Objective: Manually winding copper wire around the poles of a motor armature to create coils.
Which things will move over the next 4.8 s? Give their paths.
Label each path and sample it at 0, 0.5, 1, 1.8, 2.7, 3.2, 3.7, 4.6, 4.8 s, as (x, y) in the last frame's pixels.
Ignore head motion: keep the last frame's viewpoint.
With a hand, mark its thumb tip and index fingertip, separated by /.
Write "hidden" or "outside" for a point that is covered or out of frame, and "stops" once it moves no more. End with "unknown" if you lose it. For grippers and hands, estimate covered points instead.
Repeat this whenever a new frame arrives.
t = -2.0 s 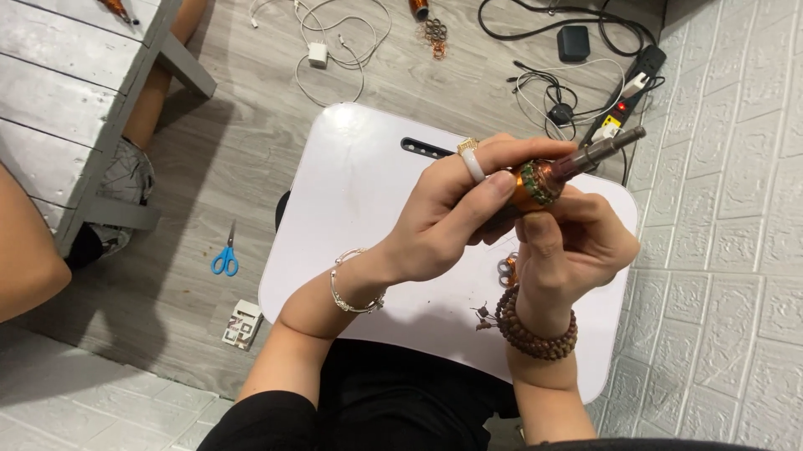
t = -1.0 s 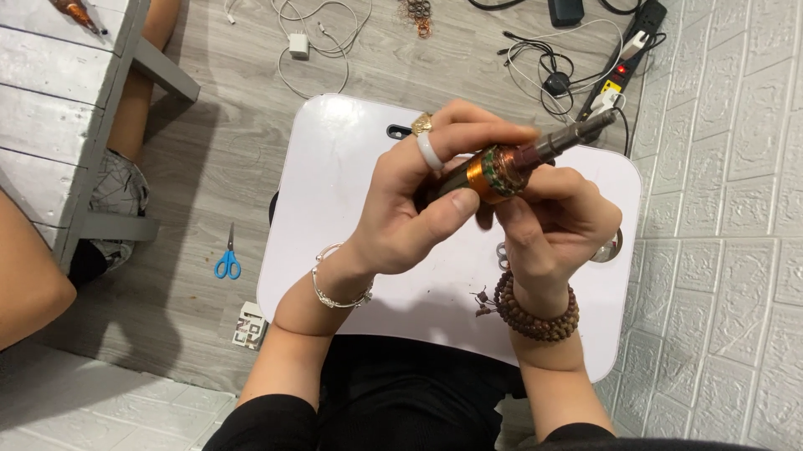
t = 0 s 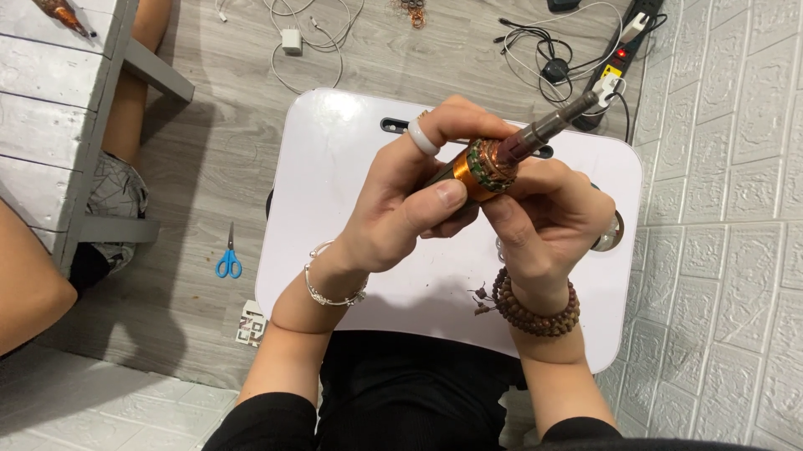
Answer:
motor armature with copper windings: (483, 169) (496, 176) (501, 165) (493, 159) (493, 154) (490, 162) (486, 169) (482, 172) (494, 167)
metal ring bobbin with copper wire: (501, 249) (510, 252) (501, 245) (497, 242) (490, 244) (479, 237) (471, 236) stops
left hand: (460, 192)/(506, 138) (474, 192)/(525, 139) (468, 161)/(527, 120) (460, 164)/(506, 109) (473, 173)/(504, 112) (461, 164)/(503, 116) (459, 205)/(505, 128) (462, 217)/(503, 137) (468, 202)/(509, 123)
right hand: (492, 204)/(504, 185) (505, 210)/(513, 192) (510, 203)/(525, 198) (498, 195)/(511, 183) (498, 195)/(510, 187) (501, 196)/(513, 192) (494, 202)/(513, 200) (499, 206)/(509, 190) (502, 203)/(515, 193)

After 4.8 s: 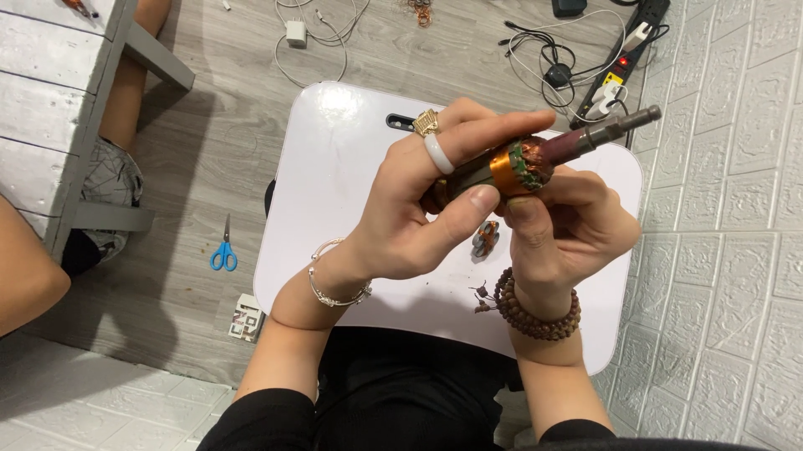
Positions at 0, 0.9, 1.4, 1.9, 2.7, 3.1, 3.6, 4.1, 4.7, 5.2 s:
motor armature with copper windings: (517, 168) (500, 174) (523, 158) (510, 162) (515, 163) (517, 174) (508, 183) (525, 168) (509, 173) (499, 183)
metal ring bobbin with copper wire: (486, 238) (476, 237) (473, 235) (468, 254) (459, 241) (460, 245) hidden hidden (456, 244) (459, 243)
left hand: (490, 202)/(538, 124) (476, 204)/(524, 137) (487, 168)/(540, 111) (472, 152)/(530, 122) (487, 169)/(536, 119) (477, 177)/(535, 133) (472, 218)/(523, 147) (500, 210)/(528, 116) (477, 189)/(529, 128) (476, 225)/(519, 149)
right hand: (521, 205)/(532, 195) (509, 205)/(521, 191) (528, 193)/(536, 198) (516, 197)/(531, 200) (517, 202)/(530, 193) (521, 211)/(531, 195) (516, 216)/(534, 201) (535, 205)/(542, 197) (513, 209)/(532, 209) (506, 215)/(520, 197)

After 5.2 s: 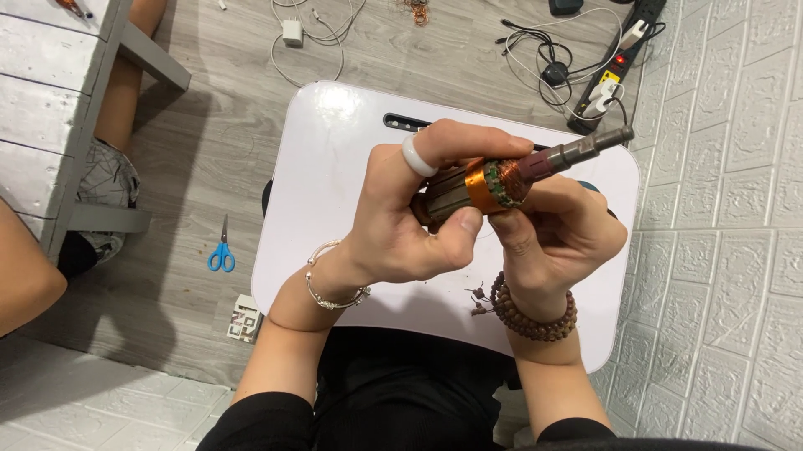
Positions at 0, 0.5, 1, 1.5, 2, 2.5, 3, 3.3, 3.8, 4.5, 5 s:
motor armature with copper windings: (493, 184) (500, 172) (497, 168) (506, 157) (502, 163) (497, 167) (497, 175) (496, 178) (514, 157) (511, 162) (520, 155)
metal ring bobbin with copper wire: (455, 244) (458, 242) (462, 240) (460, 237) (454, 234) (457, 236) (443, 231) (435, 227) hidden hidden hidden
left hand: (471, 225)/(513, 150) (489, 201)/(526, 134) (485, 194)/(514, 130) (493, 190)/(530, 114) (478, 181)/(526, 119) (481, 199)/(525, 128) (476, 206)/(523, 136) (475, 221)/(521, 141) (495, 183)/(528, 110) (495, 200)/(526, 122) (501, 174)/(528, 112)
right hand: (501, 215)/(515, 197) (509, 209)/(525, 208) (504, 202)/(523, 199) (511, 189)/(529, 189) (514, 197)/(523, 193) (506, 202)/(520, 190) (504, 208)/(519, 189) (507, 211)/(522, 191) (517, 197)/(531, 195) (513, 200)/(525, 194) (523, 196)/(536, 197)

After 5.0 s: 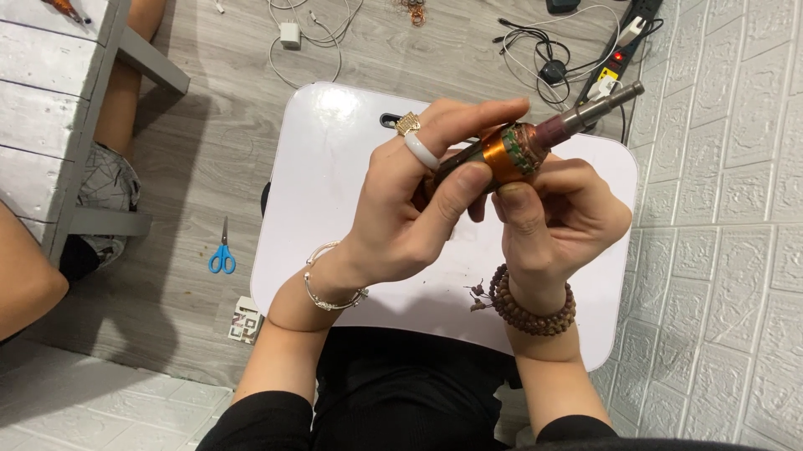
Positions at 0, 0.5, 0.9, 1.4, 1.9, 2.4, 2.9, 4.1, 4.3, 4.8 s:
motor armature with copper windings: (509, 153) (502, 160) (506, 153) (507, 151) (489, 171) (491, 154) (478, 167) (496, 143) (492, 154) (485, 162)
metal ring bobbin with copper wire: hidden (459, 225) (460, 227) (462, 230) (455, 230) (448, 230) (444, 234) (449, 220) (447, 225) (451, 227)
left hand: (490, 172)/(515, 110) (458, 147)/(500, 109) (486, 202)/(511, 116) (477, 184)/(501, 112) (457, 206)/(498, 135) (463, 184)/(508, 118) (453, 185)/(508, 129) (463, 157)/(510, 97) (458, 155)/(511, 109) (458, 202)/(501, 119)
right hand: (514, 194)/(527, 195) (505, 196)/(518, 193) (509, 190)/(523, 193) (514, 190)/(526, 196) (495, 201)/(507, 190) (501, 192)/(515, 197) (492, 200)/(503, 196) (503, 181)/(518, 184) (505, 189)/(520, 193) (497, 196)/(508, 193)

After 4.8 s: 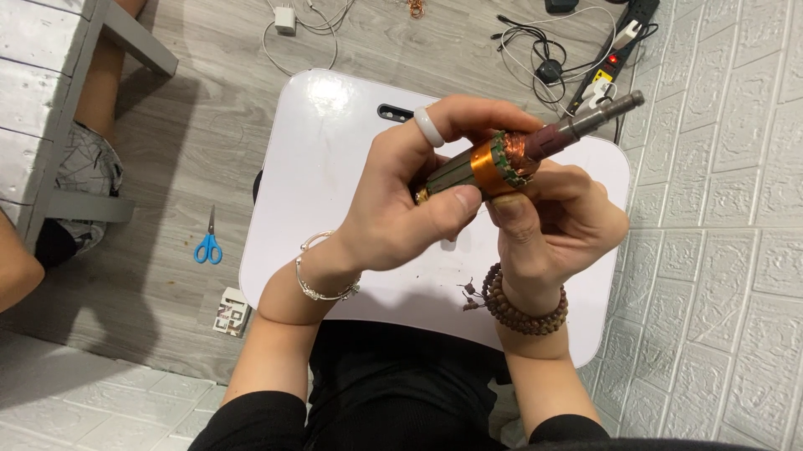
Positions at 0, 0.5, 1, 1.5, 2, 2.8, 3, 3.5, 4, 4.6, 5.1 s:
motor armature with copper windings: (498, 165) (494, 153) (504, 143) (496, 158) (493, 151) (494, 153) (500, 147) (500, 145) (488, 144) (488, 147) (493, 157)
metal ring bobbin with copper wire: (457, 230) (461, 231) (485, 220) (488, 220) (486, 228) (478, 225) (477, 233) (471, 232) (470, 229) stops
left hand: (470, 206)/(519, 123) (475, 193)/(518, 115) (489, 166)/(527, 99) (474, 168)/(526, 114) (495, 197)/(521, 119) (479, 179)/(526, 108) (494, 179)/(530, 109) (481, 151)/(511, 102) (489, 173)/(508, 98) (496, 174)/(507, 100) (510, 183)/(514, 108)
right hand: (508, 201)/(517, 198) (509, 194)/(522, 195) (514, 183)/(523, 189) (507, 195)/(517, 191) (499, 188)/(511, 184) (502, 191)/(512, 190) (507, 184)/(515, 189) (509, 184)/(516, 188) (517, 188)/(505, 174) (498, 188)/(492, 156) (488, 165)/(487, 153)

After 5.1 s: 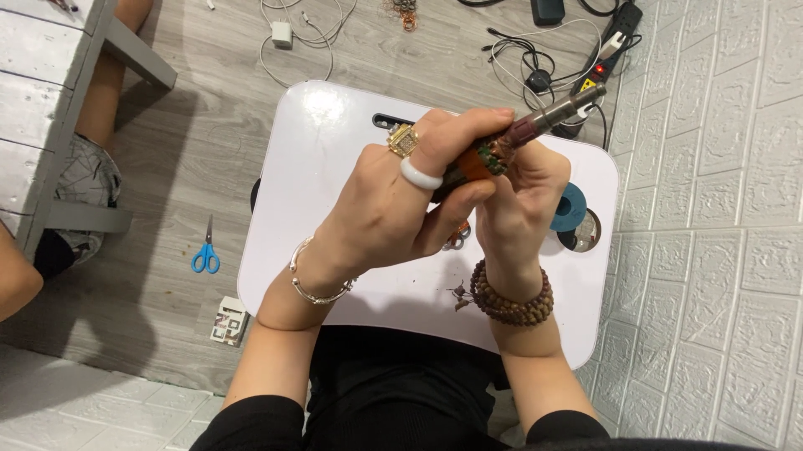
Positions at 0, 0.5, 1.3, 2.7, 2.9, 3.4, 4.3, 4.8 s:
motor armature with copper windings: (482, 160) (447, 168) (415, 168) (468, 183) (466, 186) (447, 182) (336, 186) (310, 184)
metal ring bobbin with copper wire: (457, 234) (450, 228) (445, 237) (437, 254) (434, 261) (436, 248) (435, 234) (437, 233)
left hand: (498, 185)/(501, 114) (468, 195)/(461, 117) (433, 194)/(433, 116) (472, 199)/(485, 133) (473, 206)/(480, 136) (461, 209)/(464, 134) (350, 219)/(341, 134) (320, 212)/(311, 126)
right hand: (477, 169)/(477, 158) (453, 133)/(450, 143) (435, 127)/(433, 123) (477, 204)/(464, 169) (488, 221)/(460, 161) (459, 180)/(457, 151) (424, 130)/(424, 141) (419, 126)/(419, 137)

